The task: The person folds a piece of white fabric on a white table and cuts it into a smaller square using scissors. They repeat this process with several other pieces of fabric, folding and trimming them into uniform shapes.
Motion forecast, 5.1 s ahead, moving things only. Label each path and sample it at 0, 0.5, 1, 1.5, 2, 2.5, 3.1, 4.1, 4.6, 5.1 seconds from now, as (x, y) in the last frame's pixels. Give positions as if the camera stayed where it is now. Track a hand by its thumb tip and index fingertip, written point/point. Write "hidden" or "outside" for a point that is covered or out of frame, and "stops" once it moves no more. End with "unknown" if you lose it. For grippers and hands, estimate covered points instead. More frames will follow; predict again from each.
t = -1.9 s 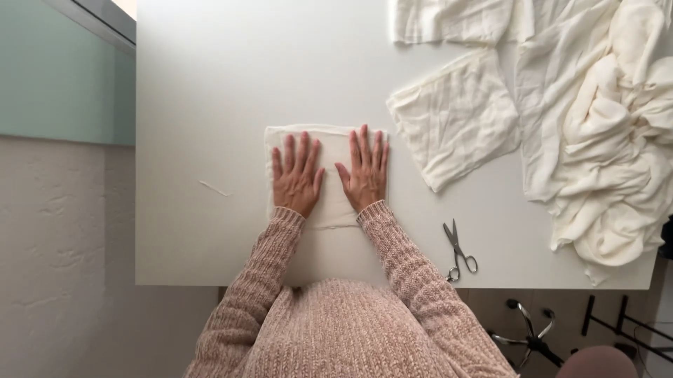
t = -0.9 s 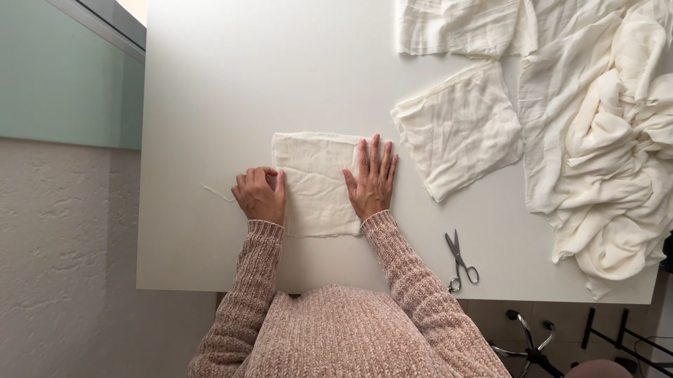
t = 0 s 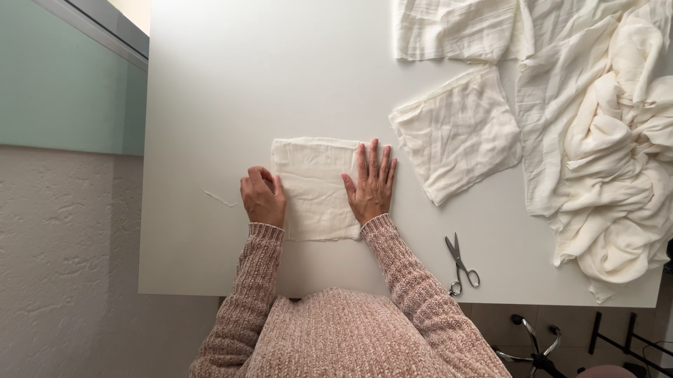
folded white fabric square: (328, 189) (325, 189) (324, 189) (327, 190) (331, 189) (333, 195) (330, 198) (338, 237) stops
metal scissors: (459, 264) (459, 264) (459, 264) (459, 264) (459, 264) (459, 264) (457, 258) (402, 321) (384, 319) (386, 319)
left hand: (277, 178)/(267, 179) (276, 156)/(268, 151) (335, 172)/(335, 159) (323, 173)/(315, 146) (324, 179)/(316, 150) (317, 182)/(310, 154) (362, 245)/(369, 218) (382, 295)/(388, 272) stops
right hand: (342, 173)/(362, 145) (343, 172)/(361, 144) (342, 172)/(360, 145) (336, 177)/(355, 147) (421, 208)/(435, 187) (350, 181)/(378, 150) (446, 258)/(461, 253) (412, 345)/(391, 312) (383, 335)/(370, 323) (386, 334)/(372, 323)

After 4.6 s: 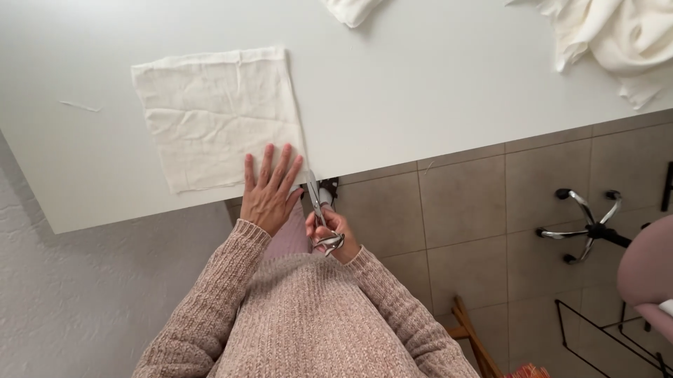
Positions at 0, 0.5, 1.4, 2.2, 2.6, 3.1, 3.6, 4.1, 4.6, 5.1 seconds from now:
folded white fabric square: (223, 120) (223, 115) (229, 121) (237, 125) (245, 128) (251, 132) (255, 132) (257, 133) stops
metal scissors: (319, 212) (319, 212) (315, 201) (315, 200) (318, 193) (320, 192) (322, 189) (325, 186) (330, 180) (332, 174)
left hand: (302, 186)/(301, 155) (301, 183)/(301, 153) (302, 188)/(303, 158) (297, 195)/(305, 168) (292, 198)/(305, 173) (288, 201)/(305, 179) (298, 180)/(319, 163) (296, 185)/(318, 170) (295, 187)/(315, 176) (320, 152)/(334, 129)
right hand: (317, 229)/(309, 221) (318, 227)/(309, 220) (314, 212)/(308, 218) (312, 212)/(308, 218) (318, 206)/(306, 211) (321, 203)/(310, 210) (325, 200)/(311, 206) (329, 196)/(314, 203) (332, 190)/(318, 196) (330, 187)/(319, 192)

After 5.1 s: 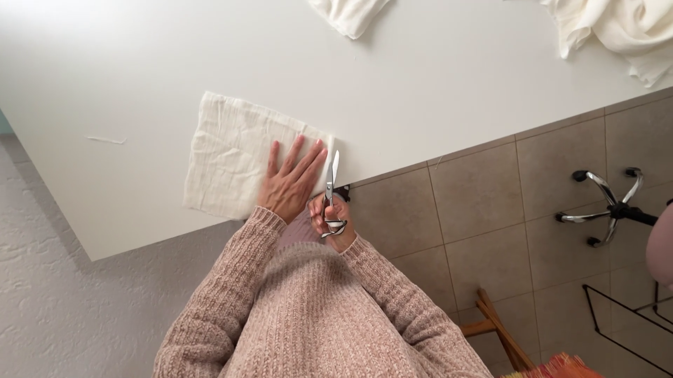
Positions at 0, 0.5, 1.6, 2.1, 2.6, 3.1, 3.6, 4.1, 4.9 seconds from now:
folded white fabric square: (256, 161) (255, 162) (231, 163) (212, 131) (195, 128) outside outside outside outside
pile of cut white fabric squares: (350, 15) (350, 15) (350, 15) (350, 15) (350, 15) (350, 15) (350, 15) outside outside
metal scissors: (330, 191) (336, 185) (412, 125) (394, 117) (394, 117) (394, 117) (394, 117) (395, 95) (428, 14)
left hand: (314, 173)/(326, 149) (315, 174)/(327, 149) (294, 135)/(283, 104) (246, 130)/(223, 101) (173, 110)/(155, 98) (223, 12)/outside outside outside (113, 79)/(84, 34)
right hand: (329, 205)/(319, 209) (327, 196)/(328, 206) (401, 157)/(419, 122) (336, 133)/(346, 99) (252, 89)/(259, 64) outside outside (392, 59)/(399, 41) (431, 26)/(429, 12)

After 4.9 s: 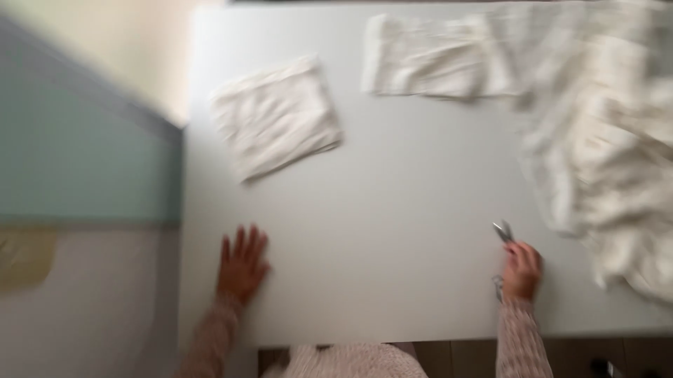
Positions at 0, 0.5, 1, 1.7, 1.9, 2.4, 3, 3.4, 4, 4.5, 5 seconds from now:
metal scissors: (508, 250) (509, 272) (509, 272) (509, 272) (509, 272) (509, 272) (509, 272) (432, 225) (446, 264) (427, 262) (427, 262)
thick stack of folded white fabric strips: hidden outside outside outside outside outside outside (300, 349) (338, 160) (321, 169) (321, 169)
left hand: (267, 257)/(266, 230) (425, 228)/(436, 213) unknown
right hand: (508, 255)/(508, 247) outside outside outside outside outside outside (434, 229)/(439, 221) (440, 267)/(448, 254) (375, 244)/(372, 237) (381, 243)/(379, 238)

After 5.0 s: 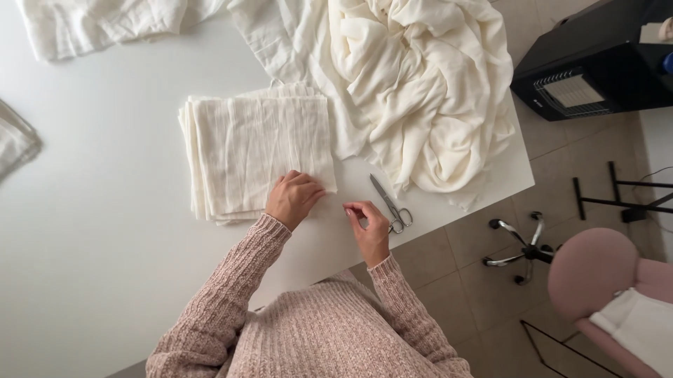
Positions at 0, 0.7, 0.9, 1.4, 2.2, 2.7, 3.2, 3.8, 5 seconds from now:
thick stack of folded white fabric strips: (259, 155) (259, 155) (259, 155) (259, 155) (259, 155) (259, 155) (272, 167) (302, 126) (302, 126)
long white fabric strip: (264, 153) (271, 150) (270, 149) (164, 201) (199, 226) (226, 236) (66, 359) (165, 292) (208, 250)
left hand: (325, 193)/(321, 191) (322, 195)/(320, 192) (307, 179)/(308, 179) (97, 285)/(90, 266) (143, 253)/(145, 253) (117, 307)/(123, 303) outside (22, 377)/(38, 358) (238, 292)/(207, 265)
right hand: (349, 209)/(346, 206) (353, 205)/(351, 202) (349, 204)/(347, 200) (313, 219)/(309, 213) (247, 217)/(255, 214) (454, 87)/(457, 93) (274, 186)/(266, 163) (254, 219)/(227, 203) (231, 233)/(230, 217)

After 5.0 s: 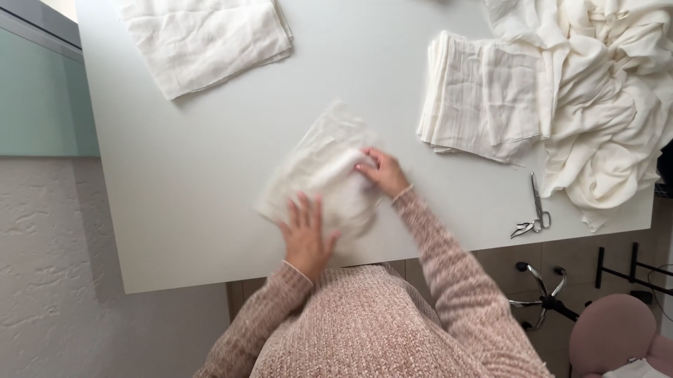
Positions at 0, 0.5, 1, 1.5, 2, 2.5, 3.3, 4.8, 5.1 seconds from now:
metal scissors: (537, 208) (537, 208) (537, 208) (537, 208) (537, 208) (537, 208) (537, 208) (519, 228) (447, 281)
long white fabric strip: (324, 178) (343, 181) (342, 181) (340, 179) (342, 176) (327, 169) (309, 180) (315, 202) (306, 213)
left hand: (335, 228)/(317, 193) (326, 179)/(320, 166) (315, 149)/(314, 146) (308, 127)/(301, 127) (301, 122)/(292, 119) (311, 163)/(318, 141) (312, 176)/(308, 149) (323, 227)/(311, 203) (361, 226)/(364, 202)
right hand: (353, 170)/(354, 156) (366, 186)/(365, 174) (403, 161)/(403, 161) (392, 141)/(396, 142) (390, 135)/(400, 135) (344, 224)/(342, 213) (317, 179)/(329, 147) (513, 230)/(520, 238) (443, 288)/(438, 273)

